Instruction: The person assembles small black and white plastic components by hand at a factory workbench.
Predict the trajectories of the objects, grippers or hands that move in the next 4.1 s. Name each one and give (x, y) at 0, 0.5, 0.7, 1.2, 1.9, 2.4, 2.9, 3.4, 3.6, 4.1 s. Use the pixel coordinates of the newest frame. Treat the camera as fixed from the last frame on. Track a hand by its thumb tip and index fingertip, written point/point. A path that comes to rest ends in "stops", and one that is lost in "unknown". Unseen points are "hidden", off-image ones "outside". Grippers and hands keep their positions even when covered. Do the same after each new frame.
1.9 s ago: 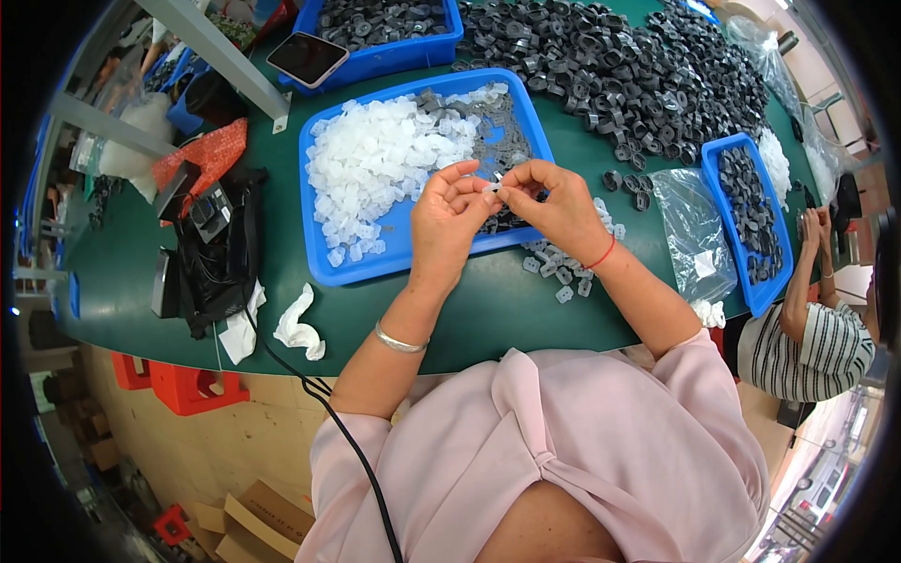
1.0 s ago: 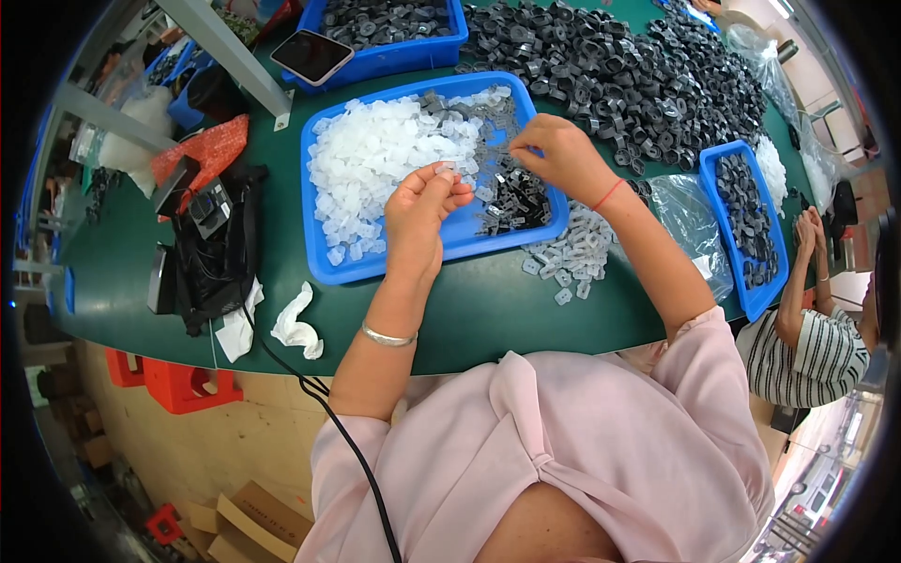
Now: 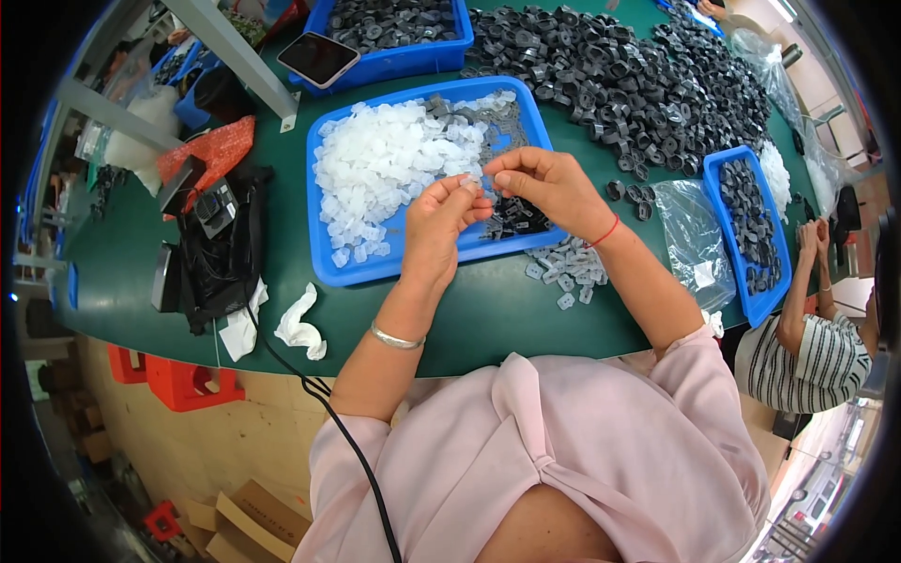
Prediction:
translucent white plastic housing: (472, 182) (474, 182) (475, 183) (481, 184) (488, 181) (568, 238) hidden hidden hidden hidden
right hand: (500, 177)/(491, 173) (496, 181)/(489, 162) (496, 183)/(490, 163) (498, 182)/(494, 160) (502, 181)/(500, 160) (583, 237)/(574, 229) (594, 237)/(586, 242) (528, 216)/(528, 211) (522, 211)/(525, 208) (524, 189)/(522, 183)

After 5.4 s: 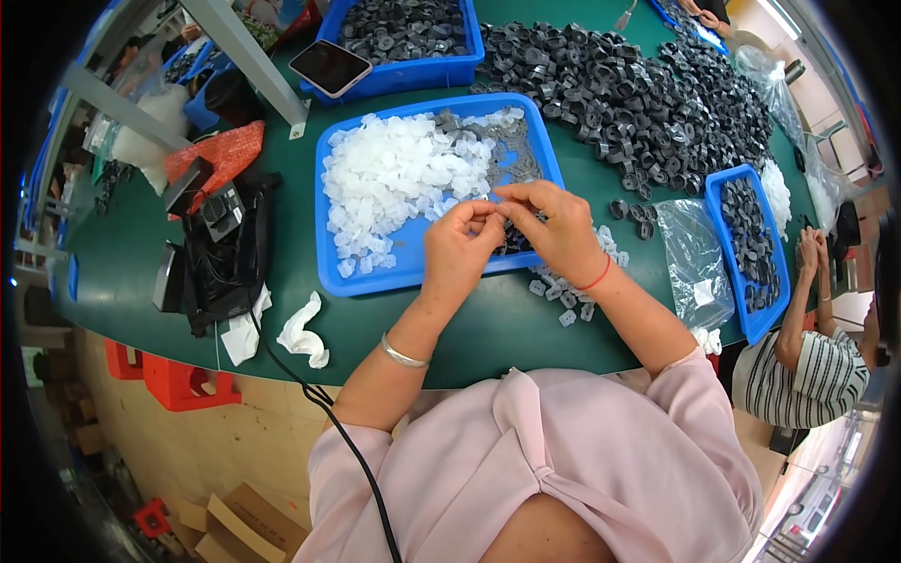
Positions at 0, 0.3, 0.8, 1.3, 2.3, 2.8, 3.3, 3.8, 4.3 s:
translucent white plastic housing: (498, 210) (504, 213) (491, 199) (497, 200) (499, 197) (500, 204) (476, 194) (481, 191) (494, 203)
small black plastic insert: hidden hidden (506, 204) (500, 203) (501, 206) (502, 207) (479, 195) hidden hidden
left hand: (499, 215)/(499, 212) (502, 218)/(503, 214) (478, 198)/(486, 189) (489, 206)/(493, 197) (492, 206)/(498, 197) (495, 208)/(497, 202) (470, 194)/(470, 189) (474, 197)/(477, 188) (491, 205)/(494, 201)
right hand: (511, 206)/(507, 195) (518, 211)/(519, 204) (514, 204)/(515, 202) (511, 203)/(515, 199) (509, 204)/(517, 198) (510, 209)/(516, 203) (515, 213)/(516, 210) (516, 225)/(518, 219) (515, 202)/(511, 196)

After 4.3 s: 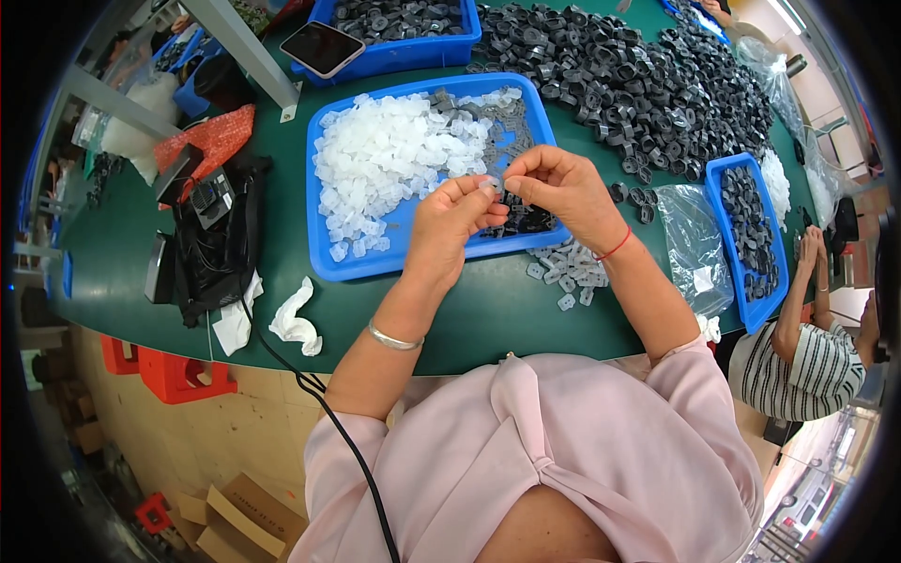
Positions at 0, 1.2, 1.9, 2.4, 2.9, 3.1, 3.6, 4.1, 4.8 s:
translucent white plastic housing: (491, 184) (498, 184) (505, 182) (502, 183) (504, 189) (549, 222) hidden hidden hidden
translucent white plastic housing: hidden hidden hidden hidden hidden hidden hidden (468, 198) (491, 194)
left hand: (488, 186)/(491, 182) (493, 189)/(497, 181) (499, 193)/(506, 179) (491, 187)/(502, 178) (488, 187)/(496, 181) (461, 186)/(463, 170) (463, 206)/(465, 202) (453, 205)/(461, 192) (485, 198)/(480, 188)
right hand: (513, 183)/(509, 177) (509, 188)/(508, 173) (518, 181)/(517, 160) (515, 185)/(510, 163) (522, 189)/(513, 172) (561, 215)/(552, 209) (585, 231)/(581, 226) (506, 211)/(507, 205) (516, 189)/(514, 188)

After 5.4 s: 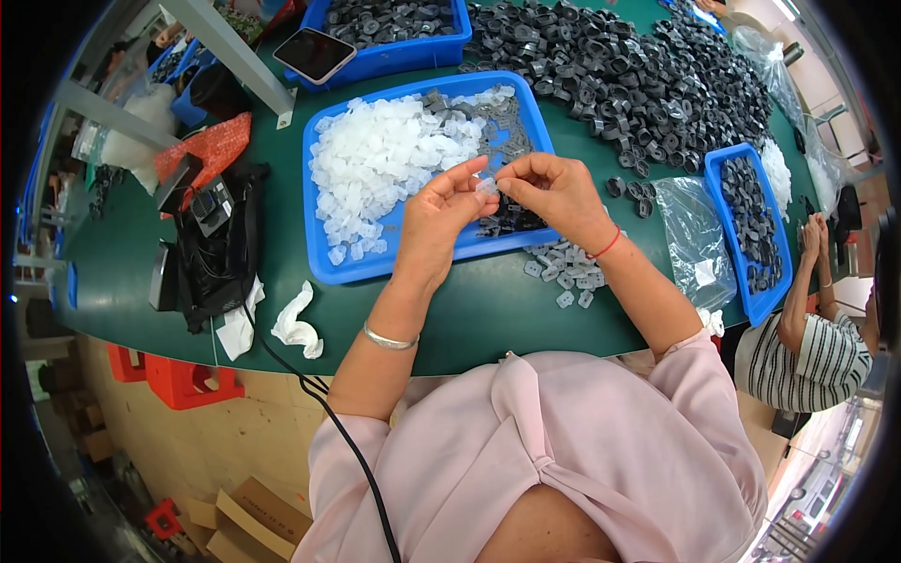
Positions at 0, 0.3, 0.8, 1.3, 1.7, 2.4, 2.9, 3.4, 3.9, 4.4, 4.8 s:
translucent white plastic housing: (487, 186) (491, 196) (483, 186) (488, 179) (488, 179) (492, 180) (494, 186) (447, 167) (457, 174) (465, 176) (467, 173)
small black plastic insert: (497, 182) (495, 183) (490, 186) (493, 182) (492, 185) (495, 187) (497, 189) (448, 167) hidden hidden hidden
left hand: (483, 191)/(484, 167) (487, 195)/(489, 179) (480, 185)/(483, 176) (477, 184)/(483, 178) (477, 185)/(483, 177) (484, 187)/(487, 179) (491, 192)/(492, 183) (441, 169)/(446, 164) (456, 175)/(459, 172) (466, 180)/(468, 174) (464, 177)/(468, 172)
right hand: (506, 184)/(504, 179) (506, 187)/(504, 182) (502, 190)/(503, 184) (506, 184)/(507, 178) (505, 187)/(507, 182) (505, 181)/(510, 179) (501, 192)/(506, 191) (518, 137)/(517, 133) (509, 145)/(505, 142) (500, 165)/(491, 158) (487, 174)/(485, 168)

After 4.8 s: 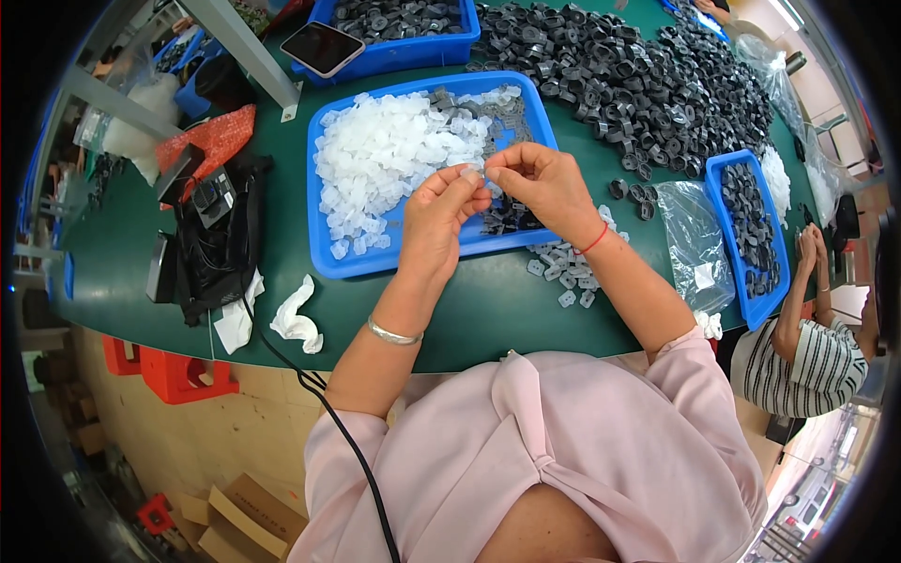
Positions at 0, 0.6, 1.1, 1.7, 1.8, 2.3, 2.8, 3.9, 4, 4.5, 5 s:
left hand: (470, 174)/(474, 169) (478, 177)/(480, 166) (480, 178)/(487, 164) (479, 178)/(488, 175) (480, 178)/(488, 175) (466, 203)/(473, 192) (483, 199)/(491, 186) (473, 180)/(475, 168) (475, 181)/(477, 169) (473, 179)/(477, 169) (482, 183)/(483, 172)
right hand: (493, 172)/(491, 166) (494, 171)/(493, 169) (495, 169)/(494, 165) (500, 173)/(499, 171) (501, 173)/(501, 171) (600, 205)/(594, 202) (525, 213)/(519, 204) (513, 182)/(515, 177) (512, 180)/(514, 178) (511, 181)/(504, 175) (505, 186)/(498, 170)

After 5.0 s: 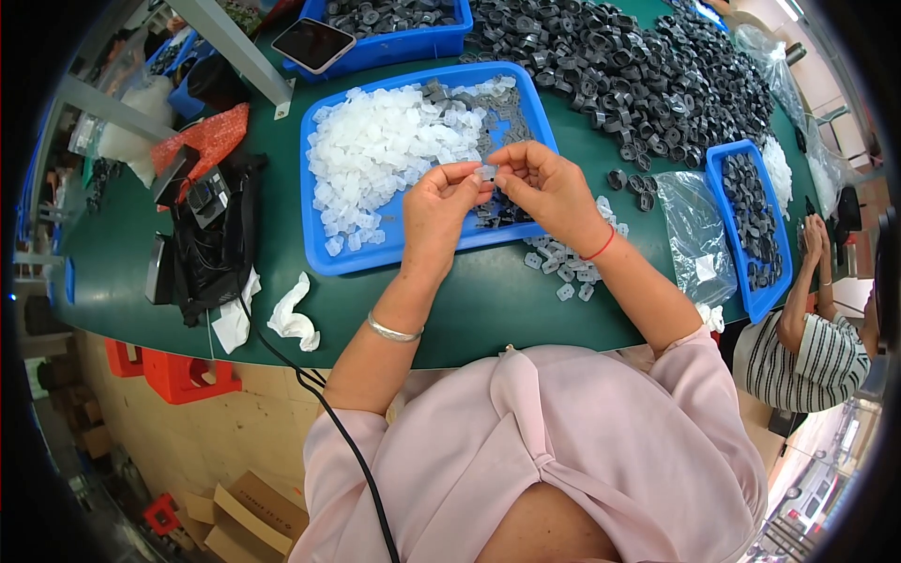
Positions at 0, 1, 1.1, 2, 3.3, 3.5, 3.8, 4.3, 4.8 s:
translucent white plastic housing: (486, 173) (489, 172) (488, 172) (458, 164) (480, 173) (480, 173) (482, 172) (484, 174) (491, 172)
left hand: (477, 176)/(478, 165) (484, 179)/(461, 151) (485, 179)/(462, 153) (452, 163)/(456, 157) (477, 176)/(482, 174) (478, 175)/(483, 172) (481, 175)/(484, 172) (482, 176)/(485, 173) (488, 180)/(491, 172)
right hand: (500, 179)/(493, 162) (501, 176)/(501, 173) (500, 178)/(501, 173) (493, 209)/(490, 204) (506, 172)/(497, 148) (505, 176)/(496, 149) (504, 176)/(496, 148) (507, 175)/(500, 152) (510, 173)/(504, 152)

